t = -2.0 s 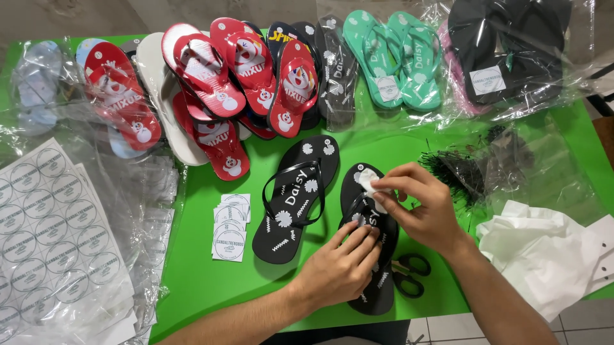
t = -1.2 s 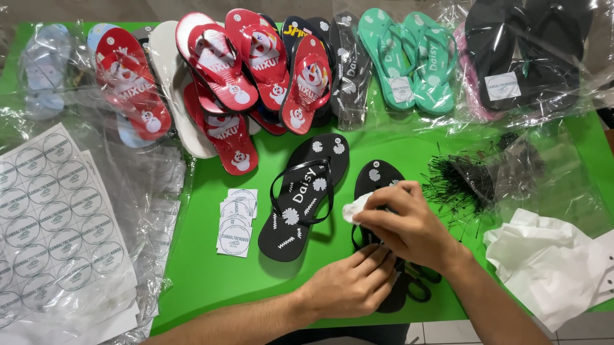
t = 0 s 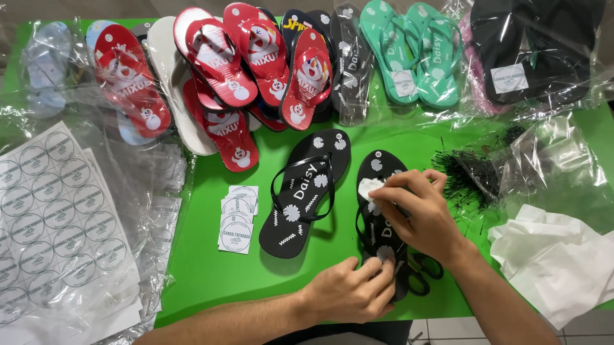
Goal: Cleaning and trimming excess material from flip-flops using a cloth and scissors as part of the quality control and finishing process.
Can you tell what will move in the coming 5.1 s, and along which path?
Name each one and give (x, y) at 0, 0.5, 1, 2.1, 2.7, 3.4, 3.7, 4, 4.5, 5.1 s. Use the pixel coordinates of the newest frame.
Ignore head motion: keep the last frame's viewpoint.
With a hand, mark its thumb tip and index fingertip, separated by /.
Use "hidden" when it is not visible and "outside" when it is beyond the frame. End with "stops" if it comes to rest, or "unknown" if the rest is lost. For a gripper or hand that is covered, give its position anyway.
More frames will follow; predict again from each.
black Daisy flip-flop: (384, 228) (386, 217) (386, 217) (382, 195) stops
black Daisy flip-flop: (304, 192) (304, 192) (304, 192) (304, 192) (318, 202) (325, 214) (325, 215) (317, 221) (316, 224) (315, 226)
small crumpled white cloth: (369, 189) (352, 213) (352, 238) (379, 184) (393, 222) (374, 206) (368, 206) (372, 194) (348, 189) (325, 214)
left hand: (395, 296)/(384, 276) (381, 281)/(380, 275) (381, 281)/(375, 283) (384, 262)/(374, 243) (330, 195)/(309, 164) (314, 192)/(323, 169) (321, 180)/(324, 169) (319, 184)/(325, 175) stops
right hand: (376, 202)/(373, 199) (357, 222)/(353, 221) (361, 242)/(360, 245) (383, 187)/(383, 179) (382, 221)/(383, 222) (374, 205)/(369, 205) (368, 207)/(364, 205) (375, 191)/(372, 187) (355, 186)/(348, 179) (337, 219)/(334, 219)

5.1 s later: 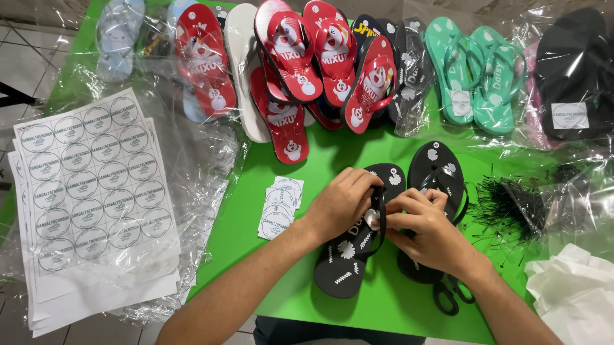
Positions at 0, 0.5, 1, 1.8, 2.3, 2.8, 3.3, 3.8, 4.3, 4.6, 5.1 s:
black Daisy flip-flop: (358, 229) (360, 230) (373, 231) (375, 232) (376, 231) (376, 229) (378, 225) (379, 224) (377, 227) (382, 234) (370, 243)
small crumpled white cloth: (373, 219) (377, 219) (370, 209) (354, 245) (354, 246) (362, 242) (371, 252) (395, 309) (421, 206) (405, 211) (404, 230)
left hand: (368, 189)/(378, 183) (371, 190)/(380, 184) (372, 192)/(383, 187) (374, 191)/(384, 185) (376, 191)/(386, 186) (376, 191)/(385, 183) (376, 189)/(384, 181) (377, 188)/(384, 180) (350, 176)/(361, 167) (363, 186)/(366, 165) (370, 185)/(388, 167)
right hand: (384, 226)/(382, 225) (391, 222)/(399, 213) (372, 227)/(367, 226) (361, 263)/(356, 266) (359, 262)/(352, 248) (371, 260)/(365, 259) (382, 268)/(383, 272) (403, 308)/(405, 316) (430, 195)/(440, 192) (411, 203)/(418, 196) (408, 219)/(413, 209)

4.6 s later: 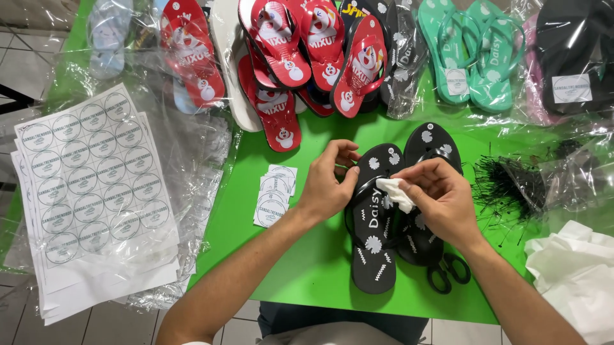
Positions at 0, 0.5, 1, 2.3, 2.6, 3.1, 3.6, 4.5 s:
black Daisy flip-flop: (374, 217) (360, 224) (344, 213) (363, 247) (362, 246) (361, 251) (362, 248) (354, 245)
small crumpled white cloth: (396, 193) (395, 211) (406, 183) (358, 226) (383, 189) (382, 184) (343, 250) (427, 156)
left hand: (355, 169)/(357, 148) (358, 167)/(378, 149) (333, 154)/(365, 131) (374, 179)/(403, 170) (375, 180)/(406, 172) (381, 176)/(404, 178) (385, 179)/(407, 182) (373, 176)/(403, 174)
right hand: (402, 184)/(408, 177) (399, 200)/(403, 190) (415, 174)/(419, 165) (375, 221)/(370, 226) (391, 193)/(384, 195) (394, 198)/(387, 190) (368, 259)/(352, 258) (430, 172)/(426, 165)

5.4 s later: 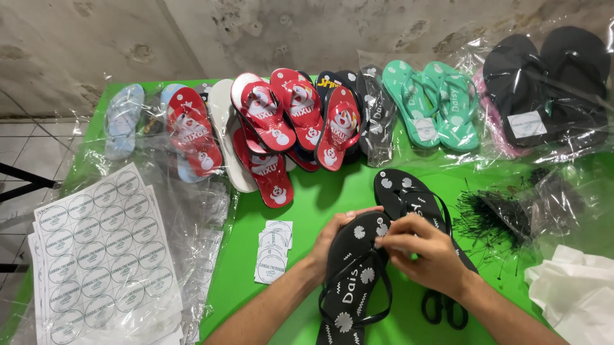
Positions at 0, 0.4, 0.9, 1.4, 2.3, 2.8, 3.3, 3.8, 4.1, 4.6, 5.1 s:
black Daisy flip-flop: (352, 284) (350, 281) (342, 278) (341, 281) (355, 277) (357, 271) (350, 264) (373, 260) (379, 243) (350, 235) (349, 236)
small crumpled white cloth: (380, 241) (373, 238) (374, 235) (396, 206) (404, 206) (410, 199) (404, 266) (419, 243) (417, 244) (406, 252) (408, 249)
left hand: (354, 215)/(382, 211) (344, 210)/(370, 205) (337, 209)/(365, 203) (344, 215)/(374, 203) (357, 212)/(388, 204) (351, 205)/(382, 197) (330, 200)/(354, 188) (334, 197)/(351, 186) (375, 253)/(364, 191) (324, 223)/(325, 240) (325, 220)/(321, 234)
right hand: (389, 248)/(381, 242) (382, 255)/(373, 248) (386, 242)/(375, 235) (400, 217)/(391, 215) (408, 215)/(402, 212) (418, 207)/(409, 202) (378, 259)/(378, 259) (393, 237)/(406, 250) (394, 243)/(400, 244) (381, 255)/(371, 227) (383, 248)/(375, 224)

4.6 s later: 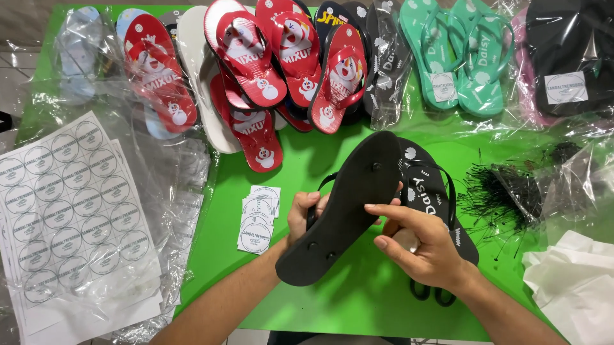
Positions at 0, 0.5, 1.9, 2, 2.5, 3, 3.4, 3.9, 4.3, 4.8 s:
black Daisy flip-flop: (345, 209) (344, 209) (357, 232) (361, 252) (357, 262) (366, 259) (358, 254) (354, 253) (353, 256) (349, 259)
small crumpled white cloth: (407, 240) (409, 236) (425, 232) (427, 240) (424, 243) (426, 237) (420, 233) (425, 225) (427, 222) (425, 216)
left hand: (317, 195)/(317, 213) (318, 191)/(313, 205) (336, 223)/(351, 214) (337, 239)/(383, 207) (362, 221)/(369, 226) (365, 220)/(374, 220) (360, 212)/(367, 214) (360, 207)/(360, 217) (359, 213)/(357, 228) (348, 211)/(382, 218)
right hand: (378, 240)/(370, 208) (380, 232)/(375, 204) (424, 208)/(423, 199) (422, 213)/(416, 225) (414, 216)/(416, 235) (416, 207)/(405, 222) (416, 199)/(393, 220) (398, 218)/(395, 219) (402, 205)/(392, 215) (400, 201)/(395, 194)

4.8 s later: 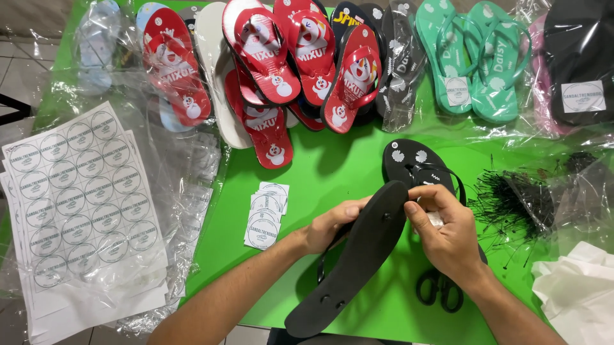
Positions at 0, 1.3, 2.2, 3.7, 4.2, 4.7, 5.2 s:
black Daisy flip-flop: (432, 196) (432, 196) (432, 196) (401, 225) stops
black Daisy flip-flop: (356, 259) (354, 249) (353, 219) (345, 215) (345, 215) (338, 215) (339, 212)
small crumpled white cloth: (435, 219) (359, 268) (451, 193) (463, 154) stops
left hand: (358, 210)/(391, 219) (356, 185)/(387, 212) (343, 187)/(353, 170) (329, 195)/(359, 179) (346, 201)/(361, 198) (346, 199)/(351, 200) (356, 211)/(348, 215)
right hand: (409, 203)/(404, 196) (384, 280)/(374, 274) (461, 194)/(453, 180) (421, 201)/(419, 190) (502, 178)/(508, 186) (506, 188)/(514, 195) (519, 173)/(530, 171)

